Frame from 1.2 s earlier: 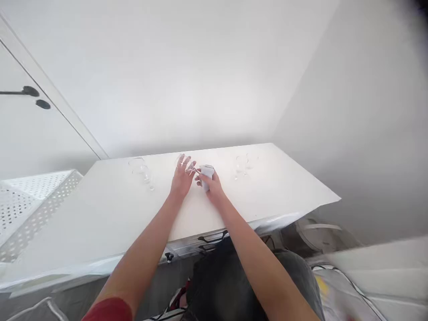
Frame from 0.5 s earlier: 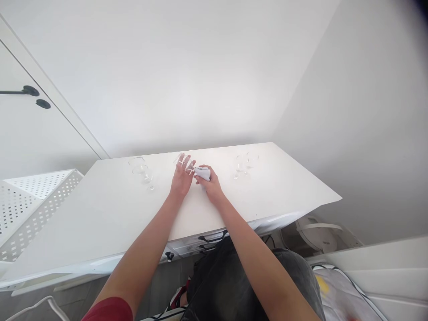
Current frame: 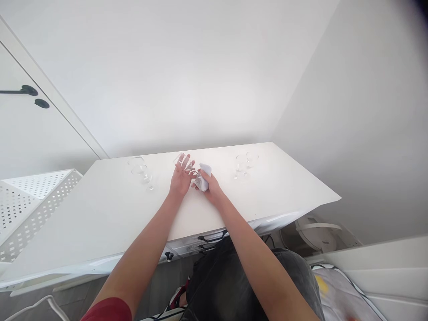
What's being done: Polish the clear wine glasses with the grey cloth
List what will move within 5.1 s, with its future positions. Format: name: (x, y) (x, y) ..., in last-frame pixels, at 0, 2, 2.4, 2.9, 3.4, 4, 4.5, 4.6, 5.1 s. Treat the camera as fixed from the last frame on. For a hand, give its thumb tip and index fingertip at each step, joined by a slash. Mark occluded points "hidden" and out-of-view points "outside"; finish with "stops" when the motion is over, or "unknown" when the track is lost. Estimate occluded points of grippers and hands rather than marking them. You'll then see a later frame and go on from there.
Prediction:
grey cloth: (204, 177) (202, 178) (203, 175) (197, 183) (195, 185) (197, 188) (229, 195) (236, 195) (248, 191)
clear wine glass: (187, 166) (190, 170) (198, 171) (189, 166) (193, 168) (198, 169) (232, 176) (240, 176) (253, 174)
left hand: (177, 162)/(184, 155) (179, 160)/(193, 161) (196, 165)/(203, 165) (187, 163)/(187, 155) (194, 166)/(193, 158) (185, 162)/(194, 157) (183, 162)/(193, 161) stops
right hand: (201, 170)/(198, 172) (197, 174)/(196, 175) (203, 171)/(201, 163) (199, 186)/(192, 179) (197, 188)/(192, 180) (200, 191)/(196, 186) (231, 197)/(226, 189) (238, 197)/(233, 189) (249, 193)/(249, 185)

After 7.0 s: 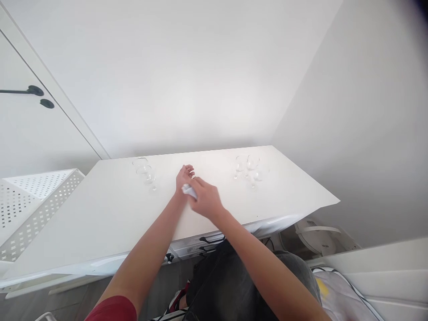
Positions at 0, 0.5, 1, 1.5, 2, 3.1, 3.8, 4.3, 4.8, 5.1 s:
grey cloth: (189, 191) (151, 184) (195, 171) (209, 177) (209, 174) (208, 176) (202, 174) stops
clear wine glass: (150, 178) (147, 177) (184, 158) (194, 166) (187, 168) (185, 168) (195, 169) (197, 167) stops
right hand: (192, 194)/(187, 183) (155, 188)/(149, 175) (194, 168)/(195, 164) (209, 175)/(208, 169) (215, 167)/(210, 168) (214, 170)/(219, 174) (206, 184)/(206, 160) stops

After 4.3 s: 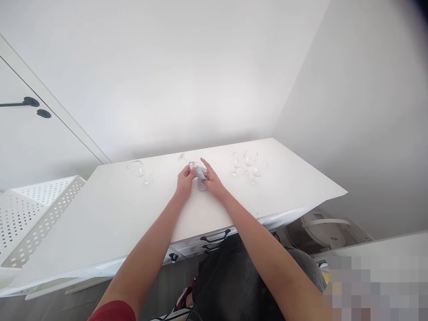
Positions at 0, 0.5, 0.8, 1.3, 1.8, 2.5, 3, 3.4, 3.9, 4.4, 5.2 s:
right hand: (203, 182)/(202, 159) (203, 183)/(199, 162) (204, 182)/(201, 160) (203, 182)/(205, 158) (204, 182)/(202, 159) (206, 180)/(205, 157) (204, 182)/(203, 159) (205, 182)/(207, 156) (206, 181)/(209, 155) (206, 181)/(211, 155) (208, 177)/(208, 157)

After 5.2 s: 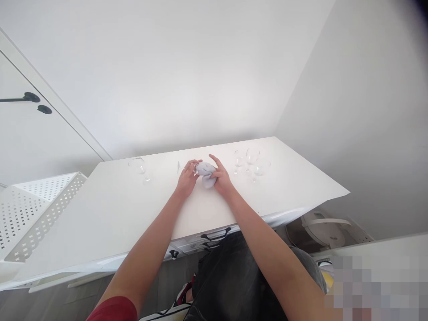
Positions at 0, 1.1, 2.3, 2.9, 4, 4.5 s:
grey cloth: (207, 173) (209, 165) (214, 167) (205, 168) (212, 173) (205, 167)
clear wine glass: (195, 169) (199, 172) (200, 170) (204, 172) (206, 177) (203, 175)
left hand: (193, 163)/(199, 163) (203, 176)/(205, 168) (201, 167)/(206, 168) (208, 173)/(209, 183) (212, 181)/(209, 190) (208, 175)/(204, 183)
right hand: (210, 175)/(209, 155) (217, 161)/(216, 163) (220, 163)/(218, 162) (214, 163)/(207, 168) (209, 170)/(211, 169) (203, 172)/(207, 165)

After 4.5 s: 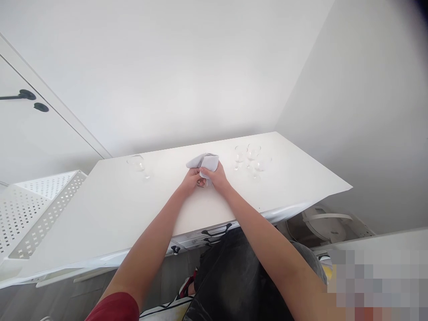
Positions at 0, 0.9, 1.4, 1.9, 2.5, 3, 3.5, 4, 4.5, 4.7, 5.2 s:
grey cloth: (205, 163) (205, 166) (201, 180) (200, 175) (199, 185) (201, 174) (199, 179) (199, 181) (201, 182) (201, 172) (198, 176)
clear wine glass: (203, 171) (204, 172) (198, 166) (194, 163) (198, 165) (194, 164) stops
left hand: (208, 171)/(203, 180) (202, 165)/(200, 162) (197, 163)/(202, 160) (189, 159)/(197, 157) (193, 161)/(205, 160) (196, 164)/(196, 154) (192, 164)/(196, 154) (191, 163)/(197, 155) (191, 162)/(196, 155) (193, 163)/(194, 154) (190, 160)/(193, 154)
right hand: (202, 169)/(206, 162) (205, 163)/(206, 161) (197, 177)/(198, 176) (209, 160)/(198, 165) (201, 177)/(197, 177) (197, 173)/(204, 169) (199, 175)/(203, 172) (196, 178)/(195, 174) (197, 177)/(196, 174) (198, 173)/(205, 173) (197, 171)/(201, 170)

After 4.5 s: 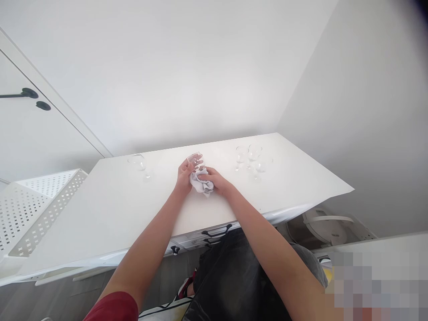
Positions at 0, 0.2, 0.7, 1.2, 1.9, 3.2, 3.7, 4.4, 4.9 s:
grey cloth: (202, 182) (202, 172) (199, 176) (208, 163) (207, 168) (213, 169) (205, 178) stops
clear wine glass: (195, 164) (193, 163) (192, 163) (184, 158) (191, 161) (191, 165) (187, 165) (189, 166) (200, 164)
left hand: (192, 162)/(197, 155) (194, 162)/(195, 154) (191, 159)/(194, 154) (179, 158)/(180, 152) (190, 160)/(183, 154) (198, 167)/(192, 159) (176, 157)/(183, 157) (195, 166)/(190, 156) (201, 172)/(200, 156)
right hand: (198, 177)/(197, 174) (199, 173)/(206, 173) (197, 171)/(202, 170) (219, 159)/(218, 160) (216, 158)/(210, 162) (206, 165)/(210, 170) (202, 166)/(205, 175) (197, 176)/(199, 176) (200, 176)/(199, 176)

